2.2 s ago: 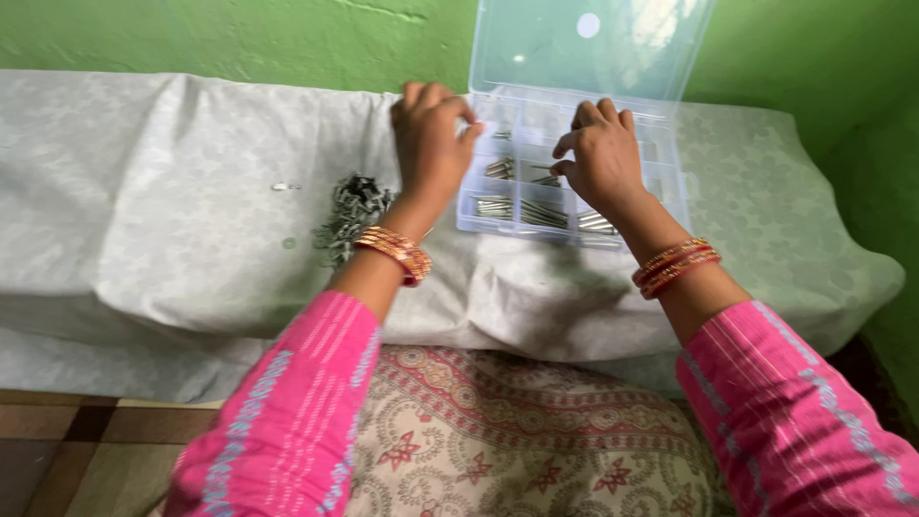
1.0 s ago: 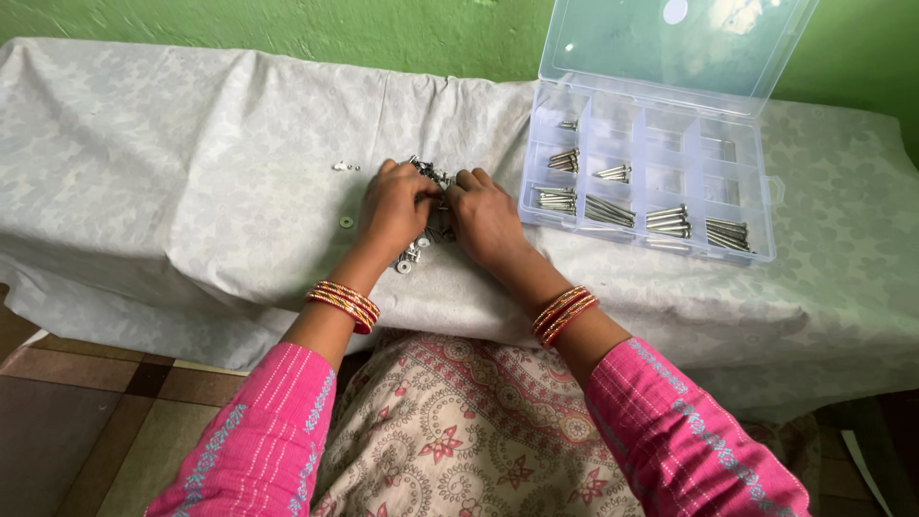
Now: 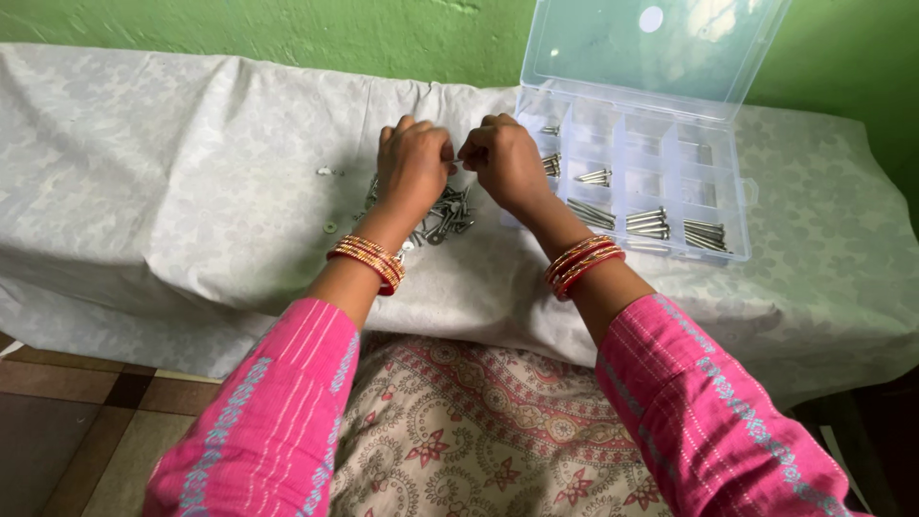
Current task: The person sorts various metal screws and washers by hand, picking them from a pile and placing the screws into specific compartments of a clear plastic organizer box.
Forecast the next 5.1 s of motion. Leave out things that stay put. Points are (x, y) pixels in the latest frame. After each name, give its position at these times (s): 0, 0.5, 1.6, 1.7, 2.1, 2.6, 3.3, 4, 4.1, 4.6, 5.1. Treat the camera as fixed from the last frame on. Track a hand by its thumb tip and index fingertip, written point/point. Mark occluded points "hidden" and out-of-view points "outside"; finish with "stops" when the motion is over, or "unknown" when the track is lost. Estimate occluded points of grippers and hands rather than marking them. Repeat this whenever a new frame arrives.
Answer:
silver metal screw: (455, 161) (450, 160) (452, 166) (453, 170) (446, 165) (443, 164) (595, 165) hidden hidden hidden hidden
left hand: (448, 158)/(444, 160) (442, 160)/(437, 163) (442, 174)/(436, 171) (443, 173)/(442, 170) (436, 169)/(431, 162) (435, 186)/(422, 186) (440, 189)/(431, 188) (378, 191)/(361, 193) (360, 219)/(341, 230) (362, 183)/(373, 182) (393, 202)/(394, 192)
right hand: (471, 159)/(466, 157) (462, 165)/(460, 159) (459, 170)/(461, 166) (462, 171)/(461, 167) (458, 174)/(459, 164) (465, 158)/(463, 159) (617, 159)/(613, 153) (455, 230)/(441, 229) (423, 267)/(413, 266) (431, 233)/(413, 208) (441, 223)/(420, 190)

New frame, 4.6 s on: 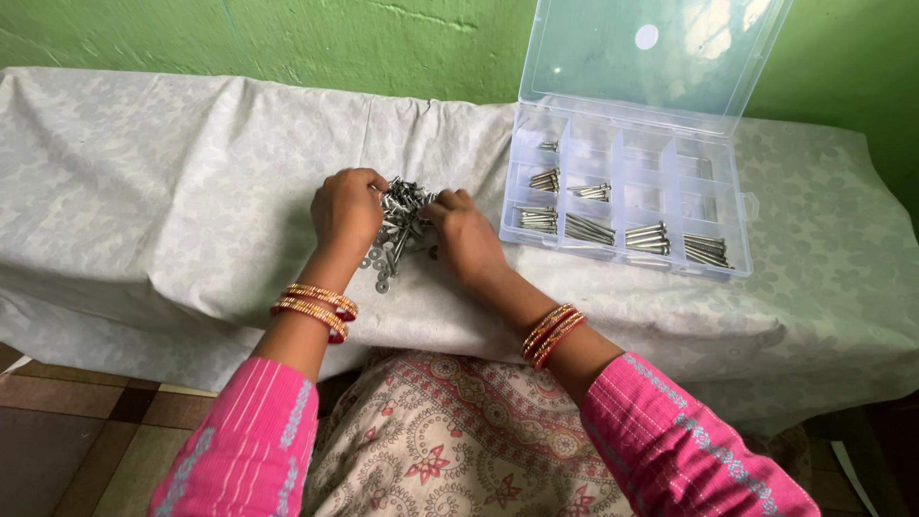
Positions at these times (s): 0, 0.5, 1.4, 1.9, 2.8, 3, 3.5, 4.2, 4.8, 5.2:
silver metal screw: hidden hidden (438, 170) (573, 85) (636, 107) (633, 114) (627, 122) (625, 129) (627, 124) (605, 125)
left hand: (371, 191)/(382, 189) (401, 209)/(402, 200) (434, 161)/(433, 160) (566, 79)/(564, 75) (615, 108)/(625, 111) (611, 110)/(624, 114) (608, 117)/(620, 119) (609, 120)/(622, 120) (612, 117)/(625, 115) (592, 116)/(603, 107)
right hand: (440, 241)/(421, 216) (450, 231)/(429, 198) (456, 187)/(442, 161) (590, 80)/(584, 71) (642, 115)/(641, 103) (639, 122)/(639, 110) (634, 129)/(635, 118) (634, 134)/(638, 129) (637, 129)/(638, 120) (612, 133)/(619, 123)

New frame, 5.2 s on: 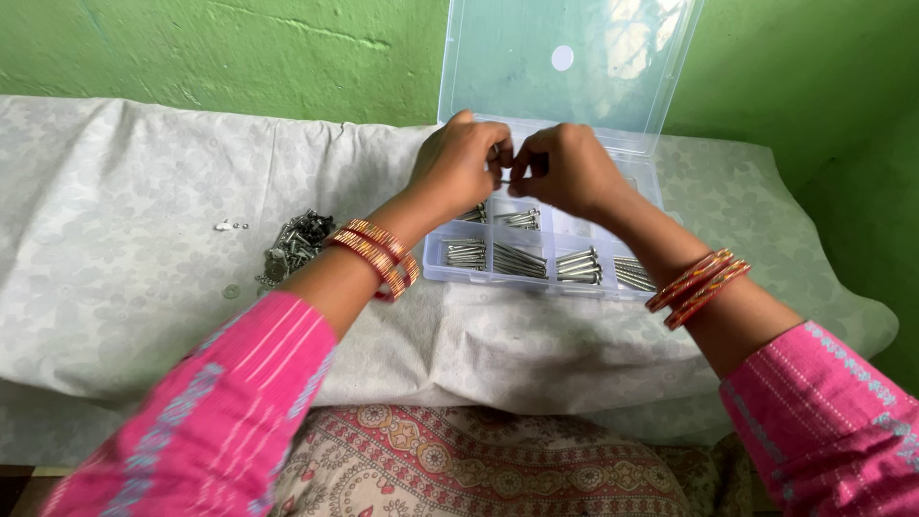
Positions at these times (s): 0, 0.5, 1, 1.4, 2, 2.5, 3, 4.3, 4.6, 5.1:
silver metal screw: (507, 181) (479, 210) (491, 195) (524, 176) (514, 209) (513, 206) (471, 250) hidden hidden hidden
left hand: (492, 173)/(502, 164) (459, 195)/(461, 184) (466, 189)/(471, 189) (468, 202)/(475, 203) (467, 206)/(474, 204) (469, 206)/(475, 205) (461, 206)/(468, 199) (299, 275)/(272, 251) (305, 264)/(294, 242) (312, 267)/(312, 257)
right hand: (515, 189)/(521, 178) (494, 219)/(485, 206) (510, 200)/(509, 190) (532, 183)/(532, 176) (525, 211)/(521, 204) (523, 209)/(519, 202) (485, 258)/(479, 245) (356, 321)/(336, 293) (359, 299)/(348, 278) (350, 305)/(340, 291)

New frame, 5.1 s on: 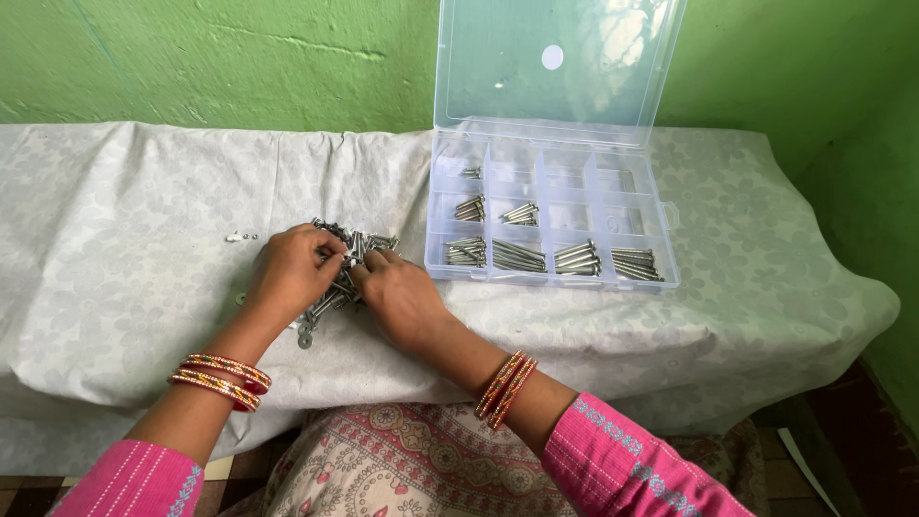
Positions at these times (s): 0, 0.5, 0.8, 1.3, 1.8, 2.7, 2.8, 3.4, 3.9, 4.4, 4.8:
silver metal screw: hidden (348, 259) (347, 257) (350, 249) (509, 192) (545, 182) (540, 188) (541, 191) hidden hidden hidden
left hand: (340, 259)/(339, 250) (328, 242)/(331, 243) (334, 245)/(341, 253) (347, 253)/(342, 245) (509, 193)/(503, 194) (524, 193)/(529, 194) (520, 197)/(529, 197) (518, 200)/(527, 201) (509, 160)/(518, 155) (469, 148)/(477, 141) (389, 188)/(391, 182)
right hand: (376, 295)/(366, 281) (366, 266)/(358, 254) (359, 268)/(358, 257) (363, 263)/(363, 250) (517, 200)/(518, 183) (559, 193)/(556, 178) (559, 195)/(552, 181) (557, 189)/(548, 183) (555, 192)/(544, 186) (540, 197)/(537, 185) (491, 239)/(494, 228)

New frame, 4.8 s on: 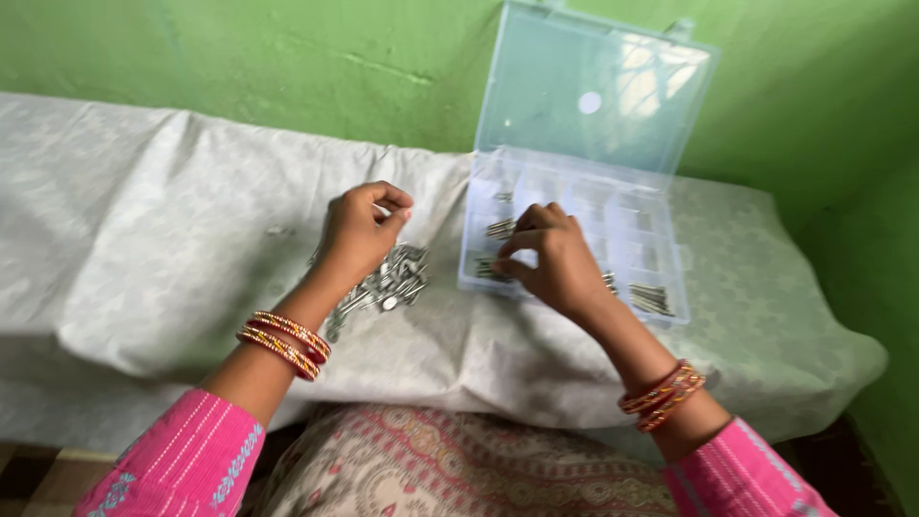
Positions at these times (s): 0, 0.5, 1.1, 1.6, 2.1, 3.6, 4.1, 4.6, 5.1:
left hand: (408, 211)/(410, 206) (359, 248)/(358, 249) (308, 252)/(313, 254) (321, 248)/(318, 249) (402, 299)/(407, 262) (501, 249)/(496, 242) (497, 252)/(493, 238) (499, 249)/(490, 249) (483, 235)/(493, 211)
right hand: (500, 268)/(504, 259) (533, 246)/(533, 240) (556, 240)/(554, 232) (507, 245)/(504, 234) (518, 242)/(516, 235) (514, 250)/(516, 242) (515, 248)/(518, 240) (507, 253)/(506, 244) (504, 262)/(506, 247)

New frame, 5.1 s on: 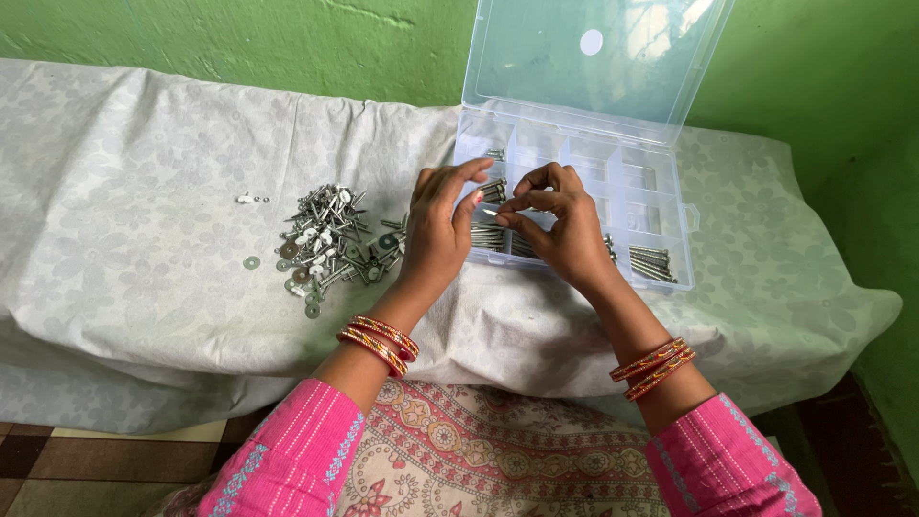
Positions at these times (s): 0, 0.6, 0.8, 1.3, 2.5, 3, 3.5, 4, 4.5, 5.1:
silver metal screw: hidden hidden hidden hidden hidden hidden (542, 171) (555, 177) (548, 211) hidden
left hand: (478, 194)/(489, 165) (478, 205)/(494, 203) (485, 235)/(494, 223) (494, 250)/(479, 227) (331, 218)/(340, 215) (355, 204)/(349, 204) (540, 163)/(543, 152) (550, 176)/(538, 180) (539, 180)/(537, 173) (532, 163)/(532, 152)
right hand: (501, 223)/(504, 206) (519, 197)/(517, 188) (521, 194)/(517, 186) (521, 199)/(518, 191) (509, 206)/(507, 196) (510, 206)/(508, 197) (544, 178)/(545, 162) (564, 182)/(568, 170) (564, 215)/(559, 201) (552, 201)/(541, 190)

